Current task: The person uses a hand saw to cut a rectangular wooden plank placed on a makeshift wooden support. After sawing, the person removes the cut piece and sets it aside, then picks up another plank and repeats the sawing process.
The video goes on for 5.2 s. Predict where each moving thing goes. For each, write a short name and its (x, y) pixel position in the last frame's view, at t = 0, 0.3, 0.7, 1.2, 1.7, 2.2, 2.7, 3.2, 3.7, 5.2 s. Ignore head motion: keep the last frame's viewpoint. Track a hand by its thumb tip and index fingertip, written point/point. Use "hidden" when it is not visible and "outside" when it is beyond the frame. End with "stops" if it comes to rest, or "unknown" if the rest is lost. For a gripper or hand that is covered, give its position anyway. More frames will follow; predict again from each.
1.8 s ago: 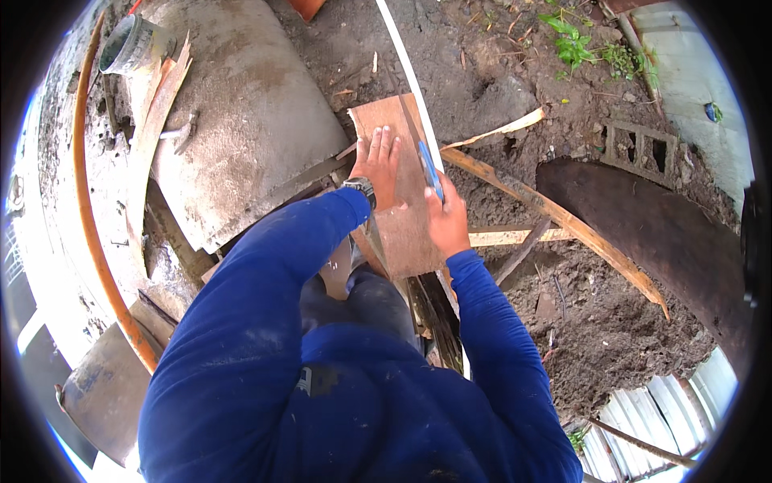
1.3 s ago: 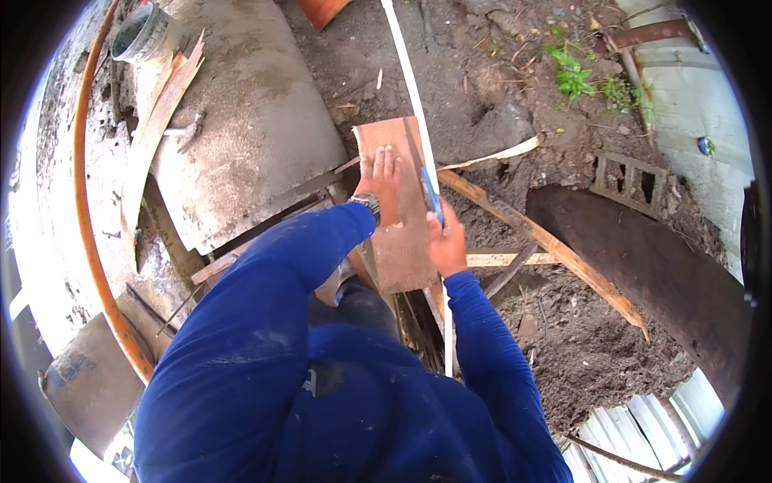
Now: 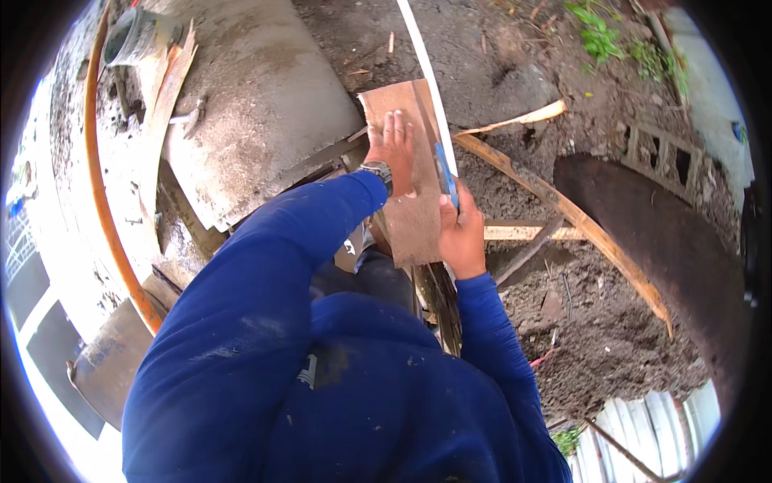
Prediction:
hand saw with blue handle: (435, 142) (449, 177) (447, 163) (434, 111) (451, 168) (429, 101) (440, 138) (417, 72) (429, 86) (444, 111)
reddish-brown plywood plank: (409, 175) (407, 170) (405, 166) (394, 161) (394, 158) (392, 155) (399, 156) (394, 156) (394, 157) (403, 176)
left hand: (414, 193)/(409, 124) (408, 186)/(404, 116) (407, 184)/(406, 115) (398, 162)/(397, 109) (393, 175)/(395, 107) (395, 159)/(396, 108) (401, 180)/(402, 110) (398, 175)/(404, 114) (401, 172)/(405, 105) (404, 179)/(416, 125)
right hand: (446, 204)/(455, 182) (459, 232)/(461, 212) (450, 223)/(458, 199) (430, 155)/(438, 141) (454, 238)/(462, 213) (427, 150)/(431, 136) (445, 203)/(447, 185) (412, 112)/(418, 100) (427, 131)/(431, 119) (435, 152)/(440, 141)

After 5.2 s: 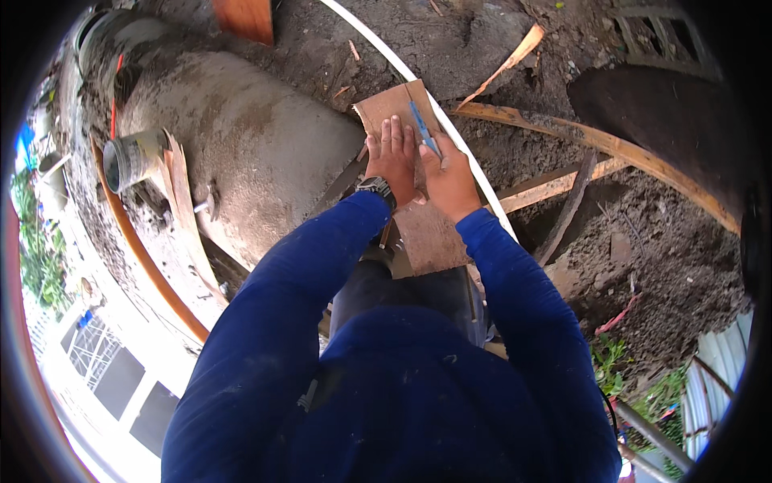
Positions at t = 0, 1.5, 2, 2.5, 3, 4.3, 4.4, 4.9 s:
hand saw with blue handle: (413, 104) (154, 376) (183, 448) (110, 438) (253, 325) (420, 178) (417, 181) (433, 182)
reddish-brown plywood plank: (414, 181) (195, 275) (121, 299) (197, 412) (230, 292) (368, 165) (368, 165) (375, 162)
left hand: (417, 183)/(402, 127) (148, 282)/(126, 262) (100, 312)/(87, 303) (139, 409)/(116, 392) (268, 302)/(231, 284) (395, 137)/(378, 119) (389, 134)/(377, 118) (393, 124)/(391, 115)
right hand: (423, 149)/(426, 134) (258, 397)/(223, 388) (318, 453)/(298, 448) (198, 442)/(180, 417) (243, 329)/(253, 313) (443, 242)/(450, 211) (443, 248)/(450, 217) (460, 253)/(467, 225)

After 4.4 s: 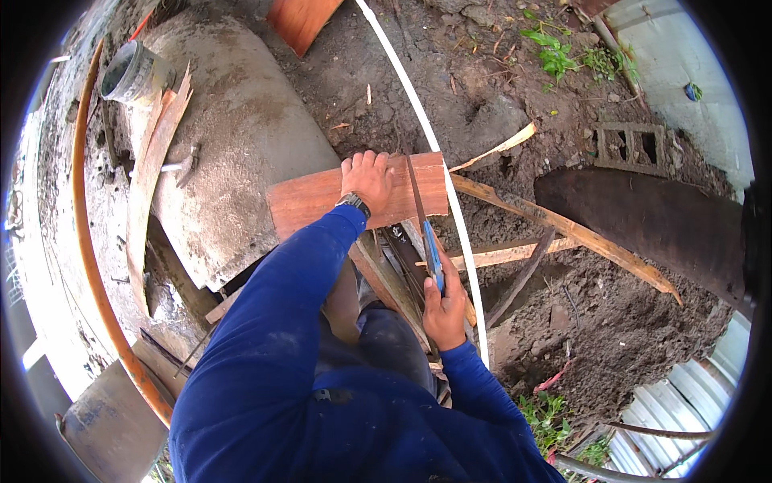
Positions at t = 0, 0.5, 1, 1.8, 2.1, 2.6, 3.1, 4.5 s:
hand saw with blue handle: (421, 214) (430, 217) (409, 139) (412, 173) (406, 153) (419, 185) (413, 183) (526, 69)
left hand: (390, 173)/(383, 157) (396, 166)/(395, 158) (397, 166)/(396, 160) (399, 168)/(398, 164) (403, 166)/(403, 160) (402, 168)/(401, 160) (402, 165)/(401, 161) (414, 169)/(404, 159)
right hand: (430, 280)/(441, 253) (443, 288)/(453, 264) (424, 187)/(431, 166) (447, 217)/(452, 199) (435, 185)/(442, 169) (475, 237)/(479, 211) (480, 242)/(483, 216) (519, 192)/(551, 145)

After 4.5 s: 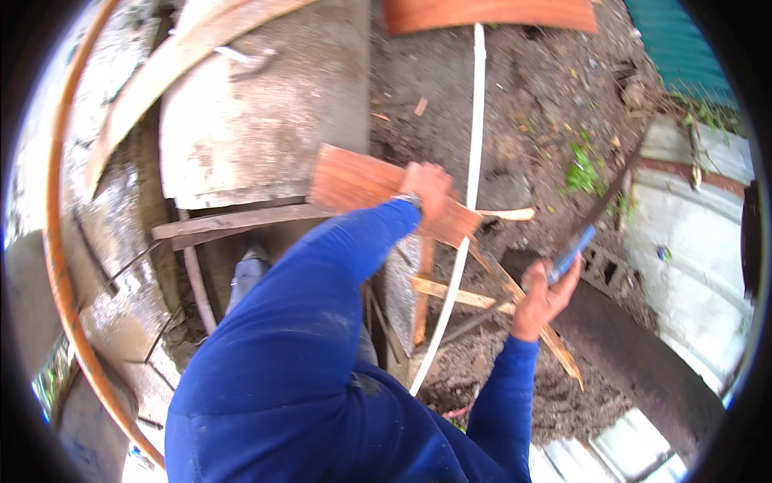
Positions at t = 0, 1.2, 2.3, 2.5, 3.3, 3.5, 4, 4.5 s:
hand saw with blue handle: (601, 211) (263, 38) (211, 45) (207, 53) stops
reddish-brown plywood plank: (392, 193) (138, 235) (85, 229) (94, 241) (149, 195) (157, 188) (171, 189) (173, 189)
left hand: (448, 199)/(442, 185) (128, 251)/(123, 245) (85, 256)/(79, 248) (80, 256)/(77, 245) (57, 269)/(48, 259) (70, 284)/(56, 275) stops
right hand: (543, 268)/(574, 251) (270, 98)/(261, 67) (197, 131)/(181, 102) (83, 191)/(59, 159) (156, 181)/(165, 170) (162, 177)/(172, 168) (171, 187)/(176, 181) (177, 199)/(183, 194)

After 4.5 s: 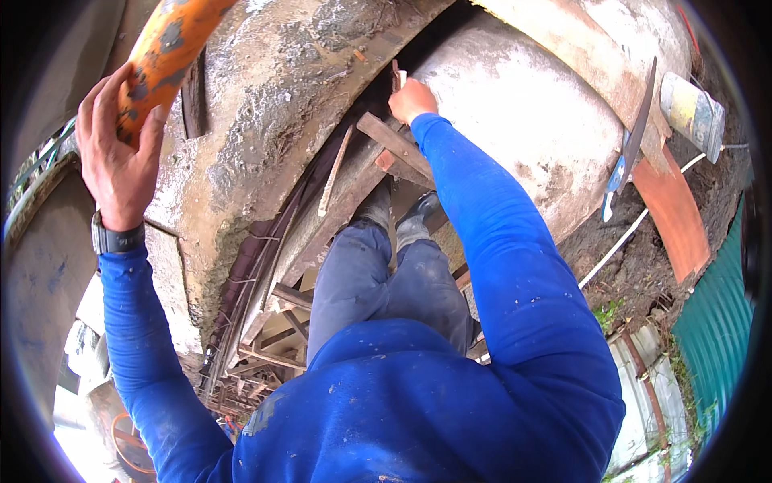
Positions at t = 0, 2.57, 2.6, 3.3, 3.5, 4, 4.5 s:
reddish-brown plywood plank: (397, 80) (433, 88) (447, 89) (559, 201) (557, 222) (600, 300) (620, 303)
left hand: (147, 104)/(127, 65) (160, 104)/(132, 69) (160, 104)/(132, 69) (138, 87)/(125, 61) (226, 67)/(221, 10) (553, 247)/(582, 202) (585, 247)/(605, 255)
right hand: (398, 98)/(403, 95) (467, 72)/(475, 77) (486, 77)/(494, 84) (641, 264)/(644, 245) (637, 286)/(642, 265) (632, 323)/(639, 307) (617, 333)/(626, 332)

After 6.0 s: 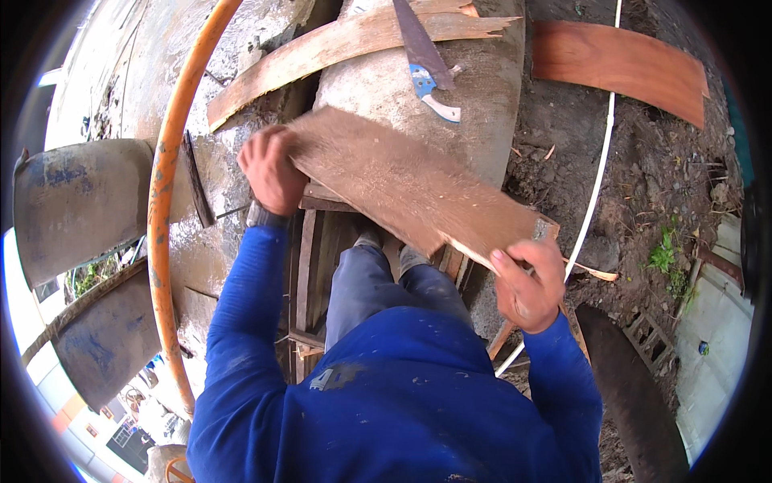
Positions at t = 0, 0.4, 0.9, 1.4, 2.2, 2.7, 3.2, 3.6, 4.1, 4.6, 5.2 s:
hand saw with blue handle: (423, 54) (423, 54) (422, 57) (441, 46) (433, 190) (422, 209) (407, 217) (415, 201) (437, 149) (474, 144) (545, 235)
reddish-brown plywood plank: (404, 185) (400, 180) (352, 193) (340, 161) (391, 167) (394, 174) (398, 168) (393, 163) (386, 133) (412, 125) (502, 190)
left hand: (290, 151)/(290, 136) (354, 181)/(351, 171) (309, 185)/(301, 175) (312, 162)/(312, 150) (350, 196)/(360, 181) (346, 194)/(358, 181) (345, 193)/(357, 177) (345, 185)/(359, 170) (400, 139)/(403, 133) (436, 133)/(436, 122) (518, 202)/(521, 190)
right hand: (503, 261)/(495, 256) (501, 183)/(498, 164) (436, 110)/(440, 93) (452, 103)/(461, 94) (414, 274)/(417, 269) (404, 280)/(406, 276) (395, 282)/(398, 279) (401, 275)/(404, 268) (414, 227)/(416, 226) (442, 204)/(444, 199) (496, 264)/(499, 263)

